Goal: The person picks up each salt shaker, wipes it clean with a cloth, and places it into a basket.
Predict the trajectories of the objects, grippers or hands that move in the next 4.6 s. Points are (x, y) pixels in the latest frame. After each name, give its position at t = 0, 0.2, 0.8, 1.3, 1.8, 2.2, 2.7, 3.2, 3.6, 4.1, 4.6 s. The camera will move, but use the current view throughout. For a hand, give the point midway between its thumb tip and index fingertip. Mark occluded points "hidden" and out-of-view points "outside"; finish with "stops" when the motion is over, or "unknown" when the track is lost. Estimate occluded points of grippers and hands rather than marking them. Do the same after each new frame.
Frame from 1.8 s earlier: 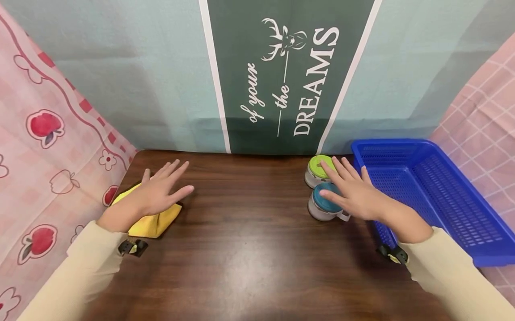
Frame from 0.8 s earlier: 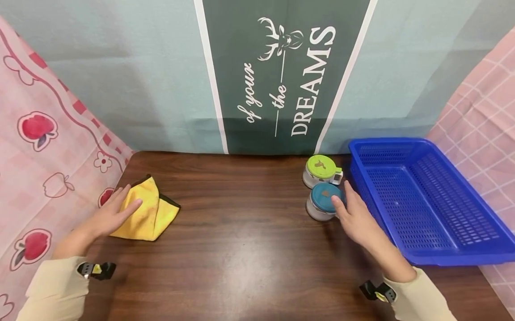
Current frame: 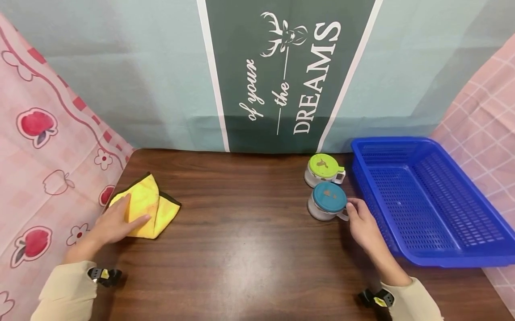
yellow cloth: (147, 210) (147, 210) (148, 209) (148, 208) (149, 208) (149, 208) (151, 207) (152, 204) (159, 199) (171, 196) (186, 194)
salt shaker with teal lid: (327, 202) (327, 202) (327, 202) (327, 202) (328, 201) (329, 200) (328, 200) (324, 200) (319, 199) (311, 197) (302, 194)
left hand: (139, 206) (139, 206) (141, 205) (141, 206) (141, 207) (141, 208) (141, 212) (145, 207) (155, 199) (168, 192) (186, 191)
right hand: (357, 202) (357, 206) (354, 208) (353, 211) (357, 213) (360, 210) (361, 210) (359, 208) (354, 205) (348, 203) (338, 199)

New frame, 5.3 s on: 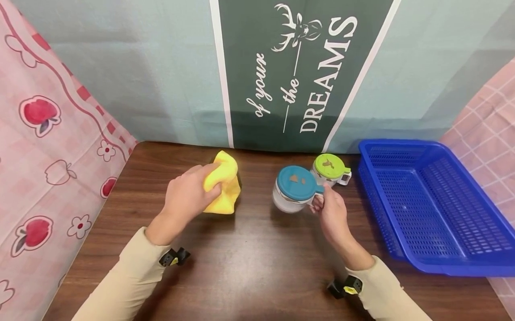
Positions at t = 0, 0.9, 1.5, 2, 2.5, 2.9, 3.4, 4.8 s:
yellow cloth: (223, 184) (250, 191) (254, 188) (255, 188) (258, 191) (264, 195) (268, 199) (290, 214)
salt shaker with teal lid: (295, 189) (287, 186) (286, 184) (284, 183) (285, 182) (286, 181) (287, 181) (281, 177)
left hand: (222, 177) (247, 191) (255, 192) (259, 194) (264, 197) (268, 200) (274, 203) (299, 220)
right hand: (332, 195) (324, 192) (319, 193) (316, 193) (318, 192) (319, 192) (318, 192) (311, 191)

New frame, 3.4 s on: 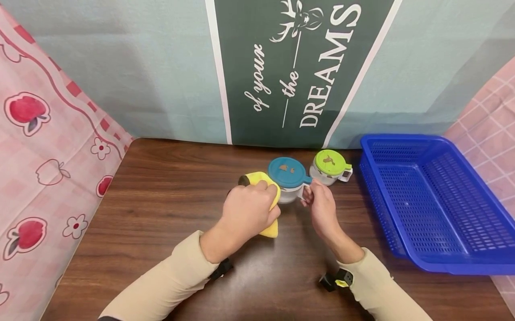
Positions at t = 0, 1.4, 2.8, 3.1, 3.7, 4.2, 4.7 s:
yellow cloth: (267, 198) (290, 213) (287, 220) (280, 219) (268, 214) (260, 209) (252, 195)
left hand: (273, 202) (299, 219) (286, 204) (277, 203) (265, 196) (258, 189) (249, 181)

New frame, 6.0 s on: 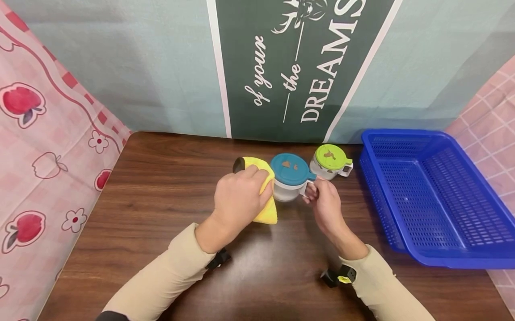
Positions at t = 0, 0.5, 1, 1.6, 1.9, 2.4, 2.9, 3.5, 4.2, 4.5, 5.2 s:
yellow cloth: (262, 188) (267, 191) (277, 199) (280, 197) (284, 202) (286, 204) (295, 206) (283, 204) (265, 193) (259, 189) (262, 192)
left hand: (270, 181) (274, 188) (286, 196) (290, 193) (292, 197) (297, 200) (307, 202) (293, 199) (272, 182) (263, 177) (269, 180)

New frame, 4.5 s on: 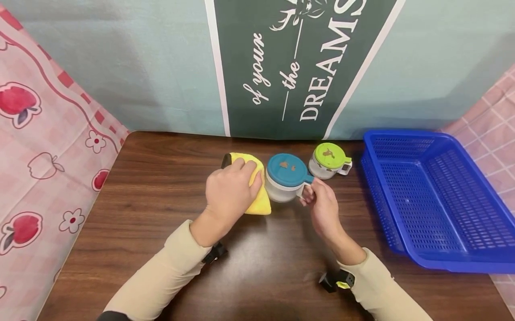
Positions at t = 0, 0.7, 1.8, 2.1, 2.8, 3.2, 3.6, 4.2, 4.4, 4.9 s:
yellow cloth: (254, 184) (257, 187) (253, 177) (253, 178) (251, 185) (252, 184) (254, 182) (260, 176) (266, 171) (272, 168)
salt shaker with teal lid: (286, 177) (288, 179) (285, 180) (285, 181) (282, 192) (283, 192) (282, 195) stops
left hand: (259, 172) (264, 174) (264, 168) (264, 168) (266, 172) (270, 170) (275, 169) (285, 166) (292, 167) (299, 168)

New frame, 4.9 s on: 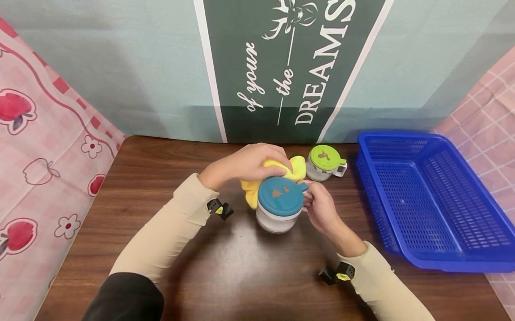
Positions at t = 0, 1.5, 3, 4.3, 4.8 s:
yellow cloth: (269, 174) (247, 190) (261, 177) (255, 183) (249, 186)
salt shaker with teal lid: (280, 203) (290, 191) (282, 201) (285, 201) (290, 194)
left hand: (295, 174) (267, 177) (290, 170) (281, 171) (273, 173)
right hand: (313, 193) (325, 187) (313, 192) (317, 191) (325, 187)

